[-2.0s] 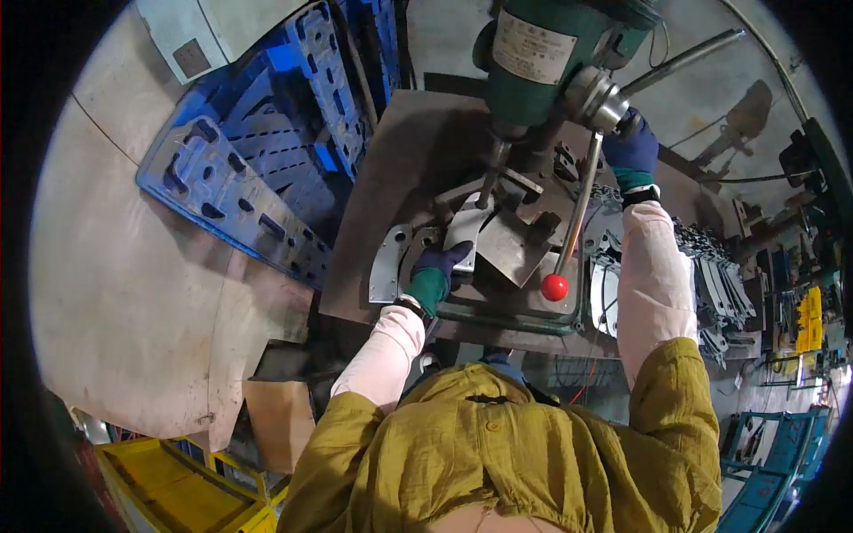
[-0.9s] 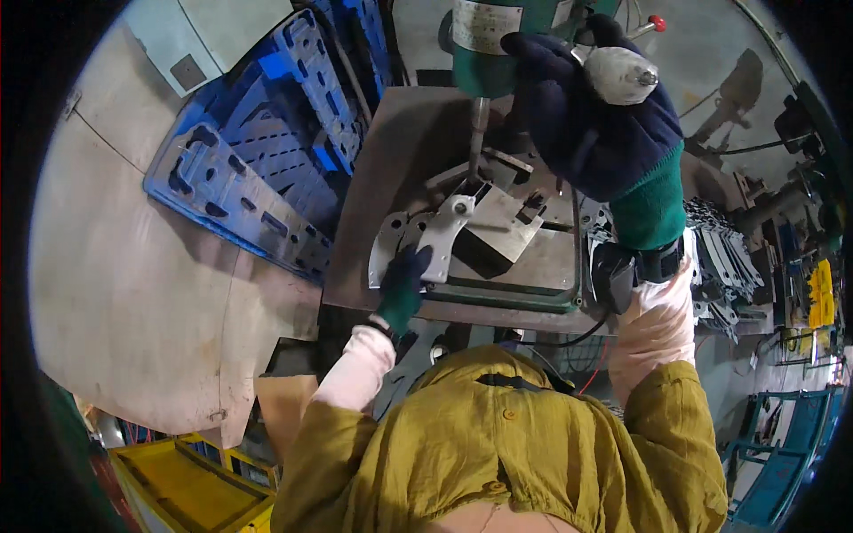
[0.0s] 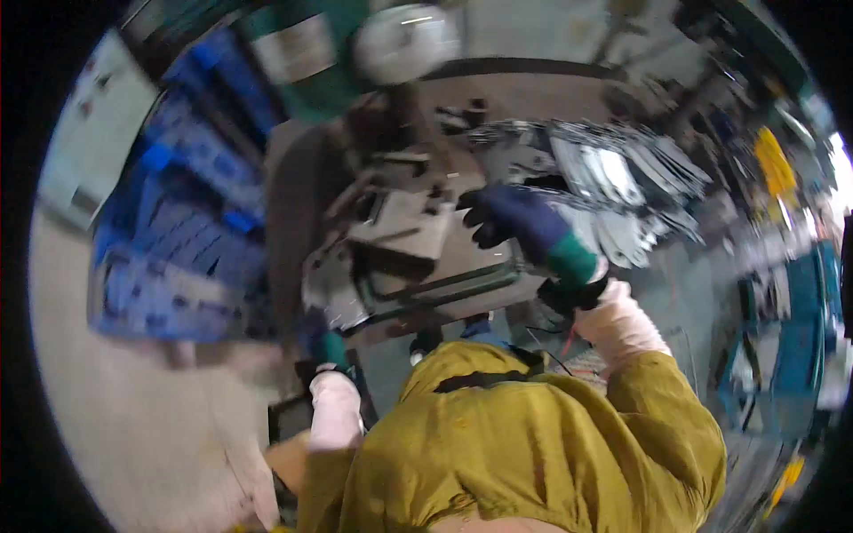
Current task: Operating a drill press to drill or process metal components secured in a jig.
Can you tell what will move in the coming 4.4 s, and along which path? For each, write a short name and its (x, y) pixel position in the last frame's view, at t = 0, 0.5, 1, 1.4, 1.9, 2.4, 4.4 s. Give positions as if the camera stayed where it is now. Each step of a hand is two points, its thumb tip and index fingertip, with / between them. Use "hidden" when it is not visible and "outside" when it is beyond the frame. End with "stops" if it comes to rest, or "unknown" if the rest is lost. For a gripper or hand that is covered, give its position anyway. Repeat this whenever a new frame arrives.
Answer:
drill press feed handle with plastic-wrapped grip: (404, 44) (404, 44) (404, 44) (404, 44) (404, 44) (485, 37) (486, 66)
curved metal plate with holes: hidden (627, 244) (611, 230) (465, 284) (372, 243) (368, 231) (370, 233)
left hand: (322, 325)/(315, 309) (288, 311)/(275, 302) (358, 292)/(324, 274) (431, 301)/(435, 273) (375, 267)/(382, 266) (370, 241)/(380, 246) (372, 244)/(376, 248)
right hand: (491, 197)/(471, 200) (627, 253)/(643, 257) (631, 254)/(626, 242) (510, 285)/(493, 267) (476, 28)/(378, 92) (427, 8)/(348, 37) (446, 73)/(460, 67)

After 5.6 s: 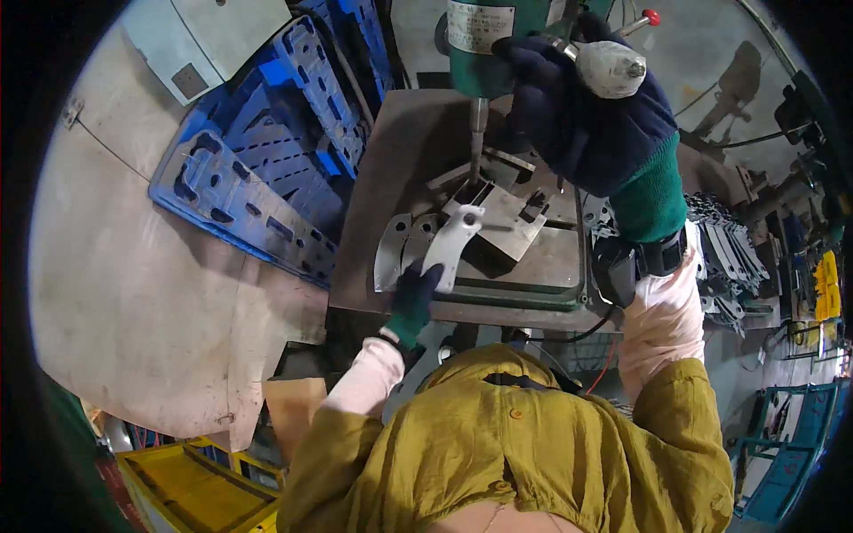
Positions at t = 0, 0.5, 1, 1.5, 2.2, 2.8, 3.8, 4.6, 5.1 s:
drill press feed handle with plastic-wrapped grip: (606, 67) (598, 60) (557, 58) (557, 58) (557, 58) (557, 58) (541, 184) (564, 137) (568, 125)
curved metal plate with holes: (450, 247) (376, 254) (385, 253) stops
curved metal plate with holes: hidden hidden hidden (668, 295) (616, 277) (457, 239) (454, 214) stops
left hand: (431, 270)/(423, 263) (371, 277)/(356, 276) (378, 274)/(366, 276) (359, 281)/(345, 270) (483, 278)/(473, 245) (454, 265)/(449, 260) (452, 225)/(455, 229) stops
right hand: (598, 35)/(524, 31) (606, 56)/(536, 54) (700, 253)/(681, 249) (654, 320)/(673, 306) (647, 276)/(638, 269) (635, 74)/(550, 82) (531, 179)/(510, 160) (543, 141)/(551, 133) (551, 133)/(559, 116)

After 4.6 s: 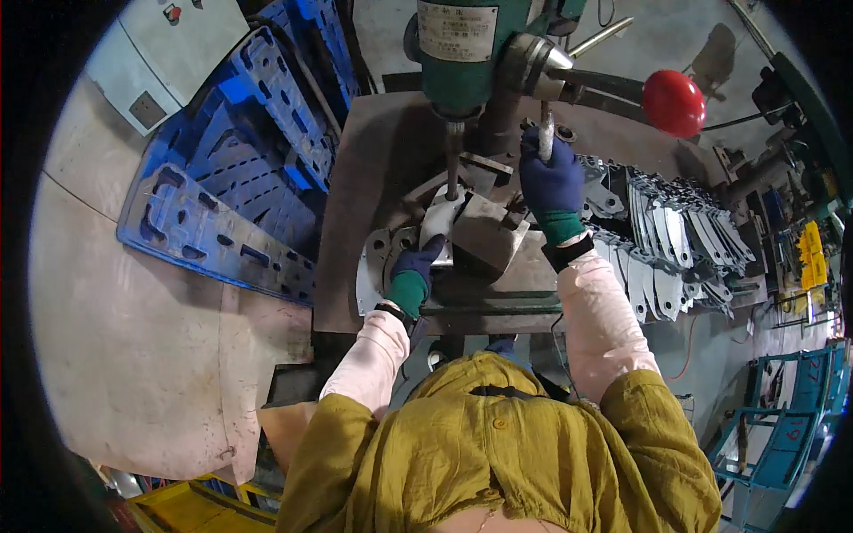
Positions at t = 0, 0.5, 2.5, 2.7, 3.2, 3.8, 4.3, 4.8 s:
drill press feed handle with plastic-wrapped grip: (546, 136) (550, 123) (602, 70) (602, 70) (602, 70) (602, 70) (602, 70) (588, 67)
curved metal plate with holes: (439, 224) (438, 224) (360, 274) (372, 268) (367, 273) stops
curved metal plate with holes: hidden hidden hidden hidden (639, 278) (639, 273) (493, 278) (433, 231)
left hand: (443, 239)/(439, 243) (438, 235)/(436, 240) (356, 294)/(340, 289) (365, 286)/(346, 281) (349, 294)/(337, 286) (343, 276)/(328, 269) (469, 313)/(475, 294) (433, 246)/(433, 253)
right hand: (529, 145)/(537, 136) (536, 136)/(544, 117) (629, 196)/(595, 199) (661, 238)/(636, 236) (616, 312)/(634, 280) (667, 282)/(672, 273) (542, 249)/(529, 247) (626, 23)/(545, 17)

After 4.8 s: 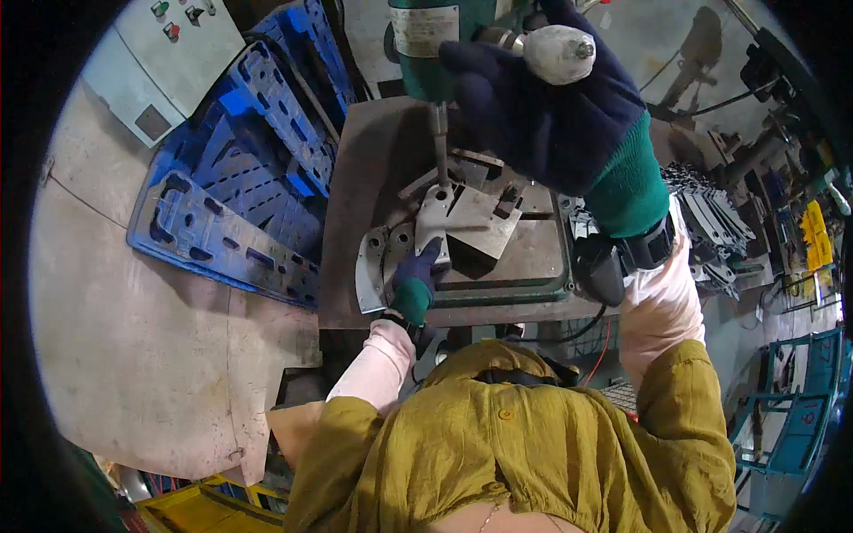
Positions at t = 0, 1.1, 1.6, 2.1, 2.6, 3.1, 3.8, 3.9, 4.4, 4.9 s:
drill press feed handle with plastic-wrapped grip: (556, 53) (522, 139) (534, 124) (550, 103) (554, 96) (511, 176) (552, 53) stops
curved metal plate with holes: (432, 227) (435, 218) (436, 220) (436, 221) (443, 219) (434, 220) (411, 284) (408, 282) (399, 265) (397, 267)
left hand: (433, 240)/(433, 248) (438, 232)/(433, 245) (437, 231)/(434, 240) (436, 232)/(439, 243) (446, 227)/(441, 242) (437, 236)/(437, 239) (422, 328)/(417, 311) (414, 314)/(416, 308) (407, 287)/(411, 287) (400, 321)/(393, 309)
right hand: (570, 4)/(492, 9) (498, 162)/(490, 151) (517, 133)/(518, 116) (531, 102)/(541, 95) (547, 109)/(546, 98) (495, 157)/(468, 144) (471, 291)/(466, 303) (453, 307)/(456, 314) (439, 323)/(445, 323) (415, 290)/(423, 267)

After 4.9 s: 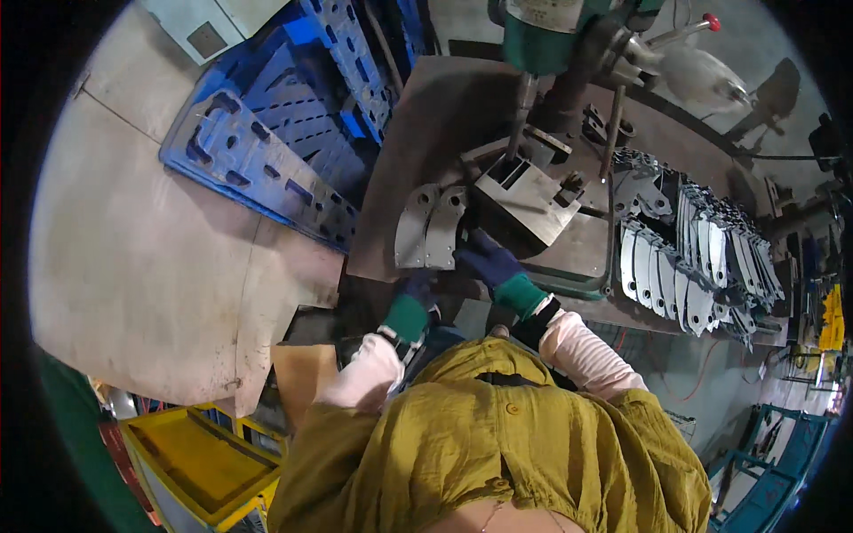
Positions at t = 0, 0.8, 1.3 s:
left hand: (433, 282)/(428, 269) (422, 229)/(429, 224) (408, 245)/(403, 227)
right hand: (460, 256)/(472, 235) (467, 253)/(469, 244) (426, 240)/(438, 231)

